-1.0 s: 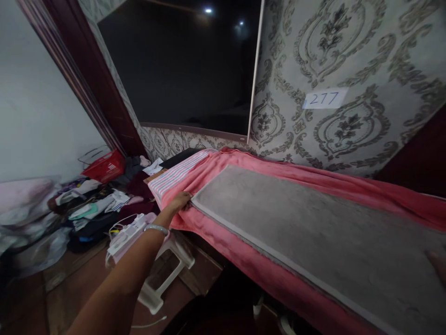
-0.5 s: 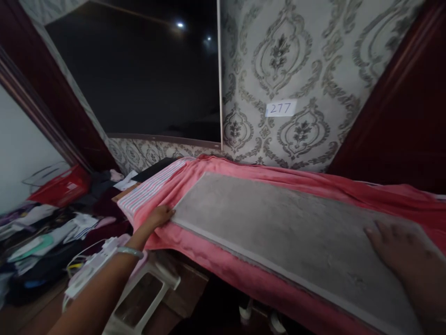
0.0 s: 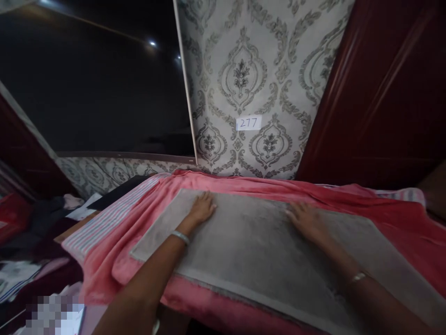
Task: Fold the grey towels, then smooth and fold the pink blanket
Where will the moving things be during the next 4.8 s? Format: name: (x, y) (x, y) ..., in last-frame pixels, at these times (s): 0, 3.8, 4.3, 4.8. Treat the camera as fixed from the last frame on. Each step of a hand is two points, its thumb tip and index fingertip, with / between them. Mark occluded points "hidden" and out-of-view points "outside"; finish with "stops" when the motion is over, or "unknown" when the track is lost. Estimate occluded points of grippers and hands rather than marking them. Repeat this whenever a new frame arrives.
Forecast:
grey towel: (261, 240) (306, 260) stops
left hand: (215, 205)/(213, 195) (281, 247)/(286, 240) (216, 211)/(214, 208) (215, 222)/(214, 215)
right hand: (289, 212)/(290, 203) (424, 301)/(426, 289) (302, 238)/(297, 223) unknown

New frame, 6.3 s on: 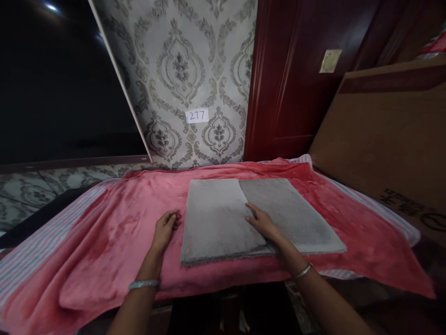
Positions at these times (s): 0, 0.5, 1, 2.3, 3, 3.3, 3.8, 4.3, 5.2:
grey towel: (251, 216) (251, 216) (251, 216) (251, 216) (248, 215) (246, 214) (219, 219) (221, 216) (223, 216)
left hand: (178, 213)/(178, 212) (191, 206)/(188, 209) (190, 204)/(186, 200) (220, 205)/(217, 194) (257, 231)/(256, 214) (256, 228)/(253, 211) (203, 197)/(209, 202) unknown
right hand: (246, 218)/(243, 203) (237, 200)/(240, 186) (230, 204)/(232, 194) (261, 197)/(259, 188) unknown

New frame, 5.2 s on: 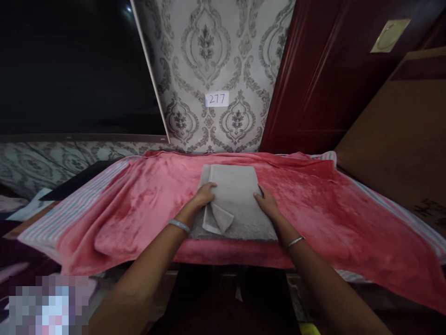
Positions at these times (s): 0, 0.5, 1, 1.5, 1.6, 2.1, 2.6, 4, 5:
left hand: (212, 200)/(216, 186) (213, 198)/(212, 184) (211, 181)/(215, 174) (229, 176)/(224, 169) (228, 177)/(223, 170) (231, 203)/(230, 190) (226, 219)/(226, 202) (228, 237)/(237, 215) (210, 234)/(221, 215)
right hand: (254, 194)/(256, 184) (251, 190)/(253, 179) (252, 183)/(252, 174) (234, 175)/(233, 168) (234, 176)/(233, 170) (234, 176)/(234, 170) (242, 191)/(241, 182) (262, 213)/(261, 199) (228, 204)/(226, 191)

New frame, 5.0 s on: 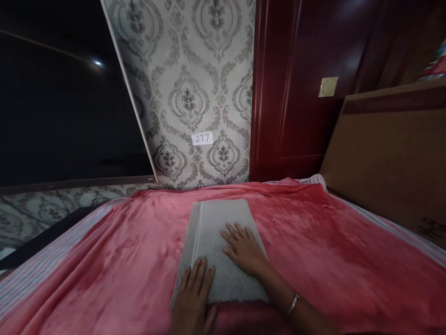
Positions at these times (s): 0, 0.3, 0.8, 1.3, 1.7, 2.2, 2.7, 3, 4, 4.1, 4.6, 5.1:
grey towel: (223, 246) (223, 246) (223, 246) (223, 246) (223, 246) (223, 246) (223, 246) (223, 246) (223, 242) (223, 242) (215, 211) (206, 246)
left hand: (204, 299)/(214, 269) (208, 294)/(213, 268) (208, 287)/(214, 267) (207, 296)/(214, 268) (211, 290)/(215, 267) (213, 283)/(214, 254) (213, 283)/(214, 254) (215, 281)/(214, 254) (213, 270)/(225, 253) (212, 268)/(225, 252) (200, 194)/(202, 195) (168, 219)/(166, 224)

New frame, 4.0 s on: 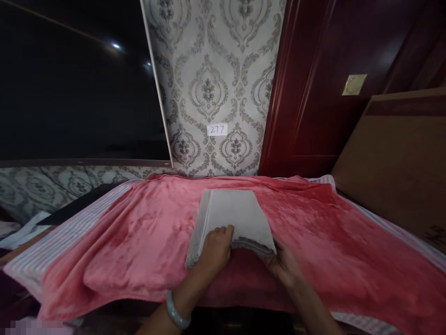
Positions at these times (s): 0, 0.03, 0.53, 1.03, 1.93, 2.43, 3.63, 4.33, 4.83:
grey towel: (232, 221) (232, 221) (231, 191) (218, 222) (215, 231) stops
left hand: (222, 243)/(233, 232) (221, 241)/(232, 230) (222, 174)/(223, 174) (185, 197)/(182, 201) (180, 222)/(177, 220) (209, 205)/(207, 197) (187, 213)/(187, 205) (188, 212)/(187, 204) (192, 234)/(194, 221)
right hand: (263, 233)/(261, 230) (264, 234)/(262, 230) (249, 221)/(249, 215) (252, 209)/(250, 211) (254, 224)/(252, 217) (223, 203)/(225, 194) (193, 210)/(192, 200) (249, 211)/(252, 202) (202, 239)/(204, 224)

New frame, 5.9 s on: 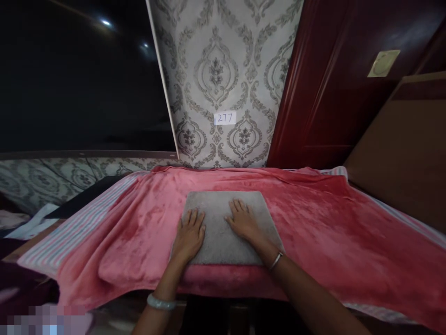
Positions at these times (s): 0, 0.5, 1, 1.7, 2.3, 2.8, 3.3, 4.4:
left hand: (202, 226)/(203, 214) (200, 228)/(194, 215) (200, 229)/(194, 217) (201, 226)/(195, 215) (196, 237)/(196, 222) (193, 229)/(187, 217) (194, 211)/(191, 214) (195, 232)/(194, 226)
right hand: (227, 216)/(230, 203) (192, 211)/(189, 201) (198, 201)/(201, 193) (251, 202)/(255, 193) (218, 245)/(219, 225) (271, 241)/(275, 221) (262, 217)/(256, 216) (268, 224)/(264, 214)

